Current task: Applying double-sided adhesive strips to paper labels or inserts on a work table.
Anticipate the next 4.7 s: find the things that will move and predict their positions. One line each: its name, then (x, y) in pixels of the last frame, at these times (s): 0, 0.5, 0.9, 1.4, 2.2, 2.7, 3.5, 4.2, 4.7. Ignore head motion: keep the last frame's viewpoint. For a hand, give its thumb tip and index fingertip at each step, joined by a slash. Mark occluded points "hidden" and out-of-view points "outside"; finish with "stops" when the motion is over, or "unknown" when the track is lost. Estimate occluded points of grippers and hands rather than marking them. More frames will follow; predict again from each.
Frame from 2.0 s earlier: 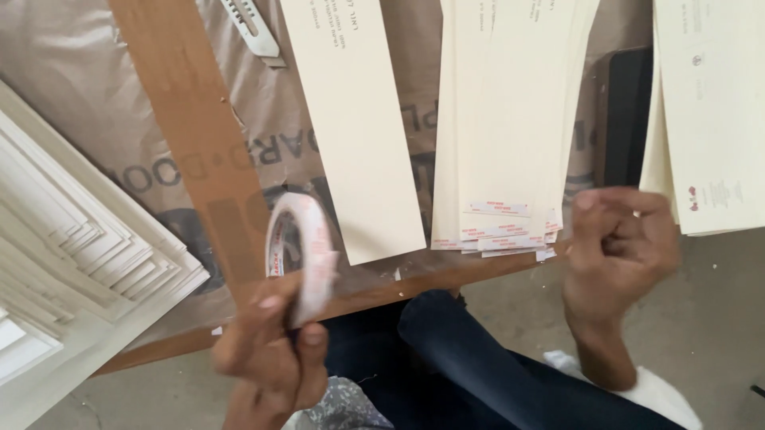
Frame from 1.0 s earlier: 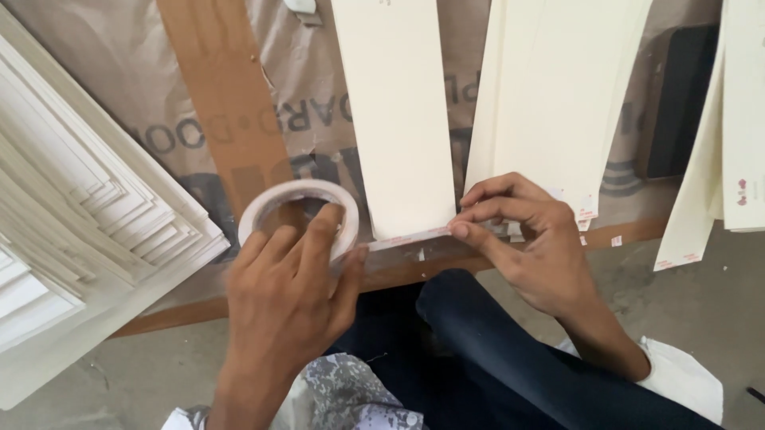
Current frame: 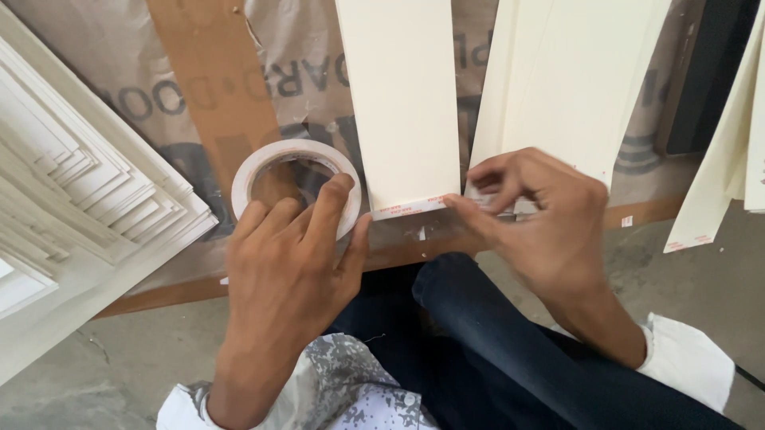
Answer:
roll of white double-sided tape: (296, 195) (300, 195) (300, 195) (283, 264) (299, 220) (307, 230) (305, 204) (310, 200) (315, 235)
long cream paper label strip: (404, 105) (404, 105) (404, 105) (404, 105) (404, 105) (468, 87) (574, 116) stops
left hand: (364, 216)/(345, 181) (365, 216)/(347, 181) (364, 217)/(346, 183) (347, 279)/(320, 265) (391, 236)/(368, 200) (392, 251)/(371, 215) (396, 238)/(359, 213) (359, 236)/(353, 228) (398, 290)/(376, 282)
right hand: (454, 199)/(484, 206) (439, 221)/(420, 207) (421, 240)/(394, 215) (411, 226)/(380, 200) (437, 255)/(468, 159) (520, 202)/(514, 202) (421, 231)/(461, 181) (437, 233)/(456, 199) (410, 253)/(404, 196)

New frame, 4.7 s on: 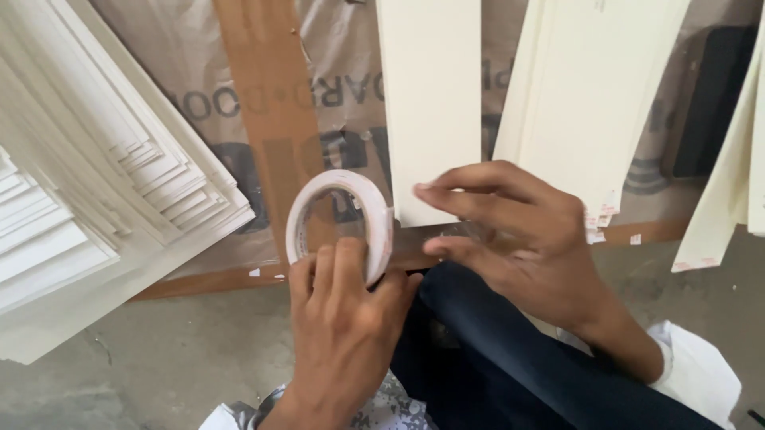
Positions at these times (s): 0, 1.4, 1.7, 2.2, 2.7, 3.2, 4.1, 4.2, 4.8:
roll of white double-sided tape: (339, 229) (322, 211) (323, 213) (322, 210) (315, 210) (321, 216) (315, 240) (312, 241) (305, 248)
long cream paper label strip: (435, 107) (435, 107) (435, 107) (435, 107) (435, 107) (435, 107) (430, 120) (426, 122) (500, 83)
left hand: (414, 283)/(394, 274) (391, 217)/(362, 186) (391, 218)/(361, 189) (390, 216)/(364, 190) (384, 216)/(360, 188) (388, 228)/(376, 208) (363, 250)/(330, 226) (363, 251)/(332, 228) (354, 256)/(324, 239)
right hand: (429, 245)/(425, 192) (481, 208)/(483, 202) (479, 208)/(482, 205) (479, 208)/(499, 214) (449, 229)/(435, 213) (437, 224)/(404, 207) (431, 221)/(425, 183) (429, 227)/(422, 184) (553, 194)/(544, 187)

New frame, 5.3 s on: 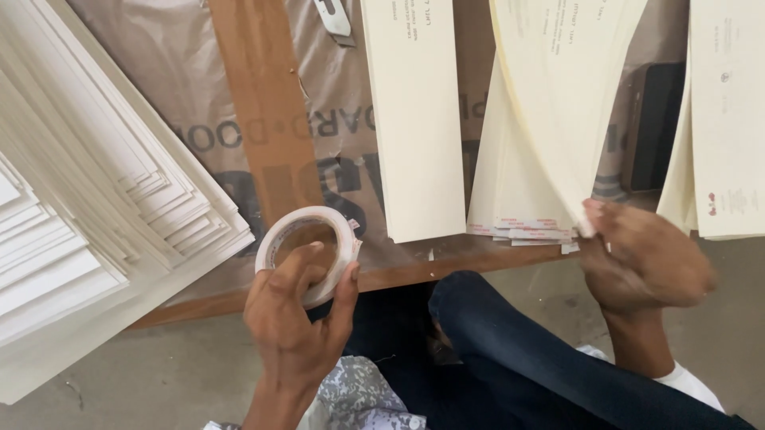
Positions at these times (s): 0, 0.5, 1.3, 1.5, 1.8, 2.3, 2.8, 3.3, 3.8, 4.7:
roll of white double-sided tape: (306, 257) (317, 219) (314, 212) (318, 210) (327, 208) (333, 205) (334, 205) (333, 213) (384, 246) (340, 250)
long cream paper label strip: (547, 107) (449, 130) (540, 127) (550, 124) stops
left hand: (353, 268)/(313, 245) (398, 258)/(389, 212) (420, 241)/(381, 221) (418, 239)/(383, 221) (421, 254)/(380, 220) (409, 249)/(386, 221) (419, 250)/(387, 227) (419, 266)/(388, 239) (447, 303)/(412, 276) (389, 248)/(356, 242)
right hand: (577, 214)/(589, 214) (443, 236)/(448, 234) (532, 227)/(523, 220) (509, 212)/(522, 180) (439, 236)/(468, 162) (444, 246)/(466, 164) (444, 251)/(469, 178) (456, 248)/(484, 184) (447, 255)/(444, 220) (480, 236)/(484, 233)

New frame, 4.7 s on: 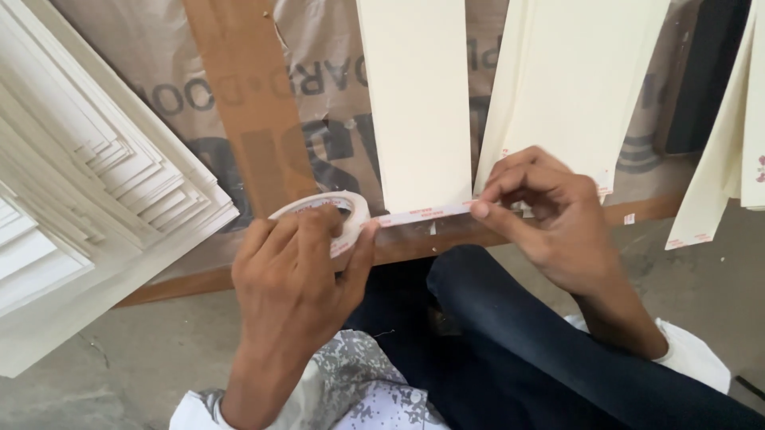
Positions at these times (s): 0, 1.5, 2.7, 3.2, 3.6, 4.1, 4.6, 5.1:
roll of white double-sided tape: (318, 227) (302, 218) (314, 221) (292, 204) (315, 192) (304, 194) (291, 193) (260, 315)
long cream paper label strip: (420, 105) (420, 105) (420, 105) (420, 105) (420, 105) outside outside outside
left hand: (373, 225)/(337, 218) (368, 215)/(347, 196) (376, 231)/(364, 240) (388, 234)/(367, 182) (396, 231)/(364, 175) (409, 254)/(355, 190) (389, 257)/(348, 222) (331, 362)/(316, 348)
right hand: (477, 211)/(481, 208) (452, 197)/(465, 201) (430, 216)/(387, 209) (425, 211)/(497, 127) (416, 218)/(474, 132) (594, 175)/(594, 164) (723, 268)/(735, 201) (522, 209)/(550, 161)

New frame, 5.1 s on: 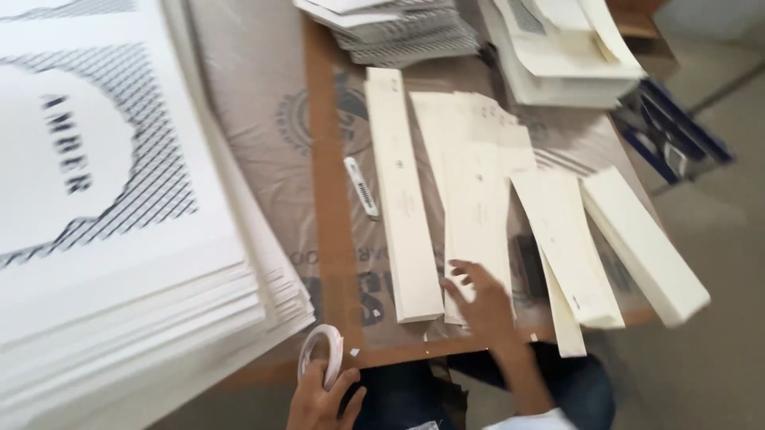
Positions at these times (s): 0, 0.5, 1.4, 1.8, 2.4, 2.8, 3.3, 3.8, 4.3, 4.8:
roll of white double-sided tape: (320, 357) (377, 385) (382, 410) (406, 406) (353, 299) (353, 297) (353, 296) (351, 297) (353, 297) (355, 349)
left hand: (360, 389)/(354, 372) (388, 416)/(380, 404) outside/(393, 425) (405, 419)/(393, 394) (385, 306)/(376, 286) (384, 302)/(376, 285) (383, 304)/(375, 284) (381, 304)/(374, 286) (383, 304)/(374, 286) (381, 349)/(369, 339)
right hand: (444, 283)/(450, 265) (420, 378)/(414, 342) (434, 421)/(441, 413) (446, 391)/(452, 387) (429, 296)/(430, 294) (424, 290)/(427, 289) (422, 290)/(426, 289) (426, 294)/(426, 288) (410, 317)/(397, 295) (397, 314)/(392, 281)

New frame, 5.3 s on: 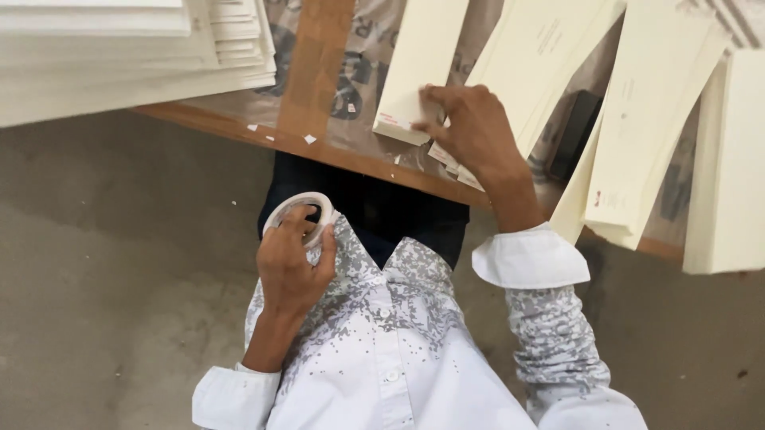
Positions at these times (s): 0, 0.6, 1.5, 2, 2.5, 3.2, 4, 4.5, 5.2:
roll of white double-sided tape: (299, 222) (303, 244) (310, 203) (314, 196) (368, 205) (327, 111) (319, 95) (319, 94) (319, 88)
long cream paper label strip: (424, 62) (451, 13) (509, 113) stops
left hand: (329, 228)/(313, 208) (336, 243)/(317, 223) (311, 220)/(304, 187) (313, 228)/(306, 198) (377, 231)/(371, 203) (370, 127)/(350, 111) (364, 112)/(350, 86) stops
right hand: (418, 130)/(422, 97) (460, 104)/(444, 94) (513, 189)/(515, 163) (335, 213)/(355, 187) (411, 217)/(416, 212) (430, 151)/(432, 150) (422, 132)/(426, 132) (419, 132)/(425, 134) (417, 150)/(406, 123)

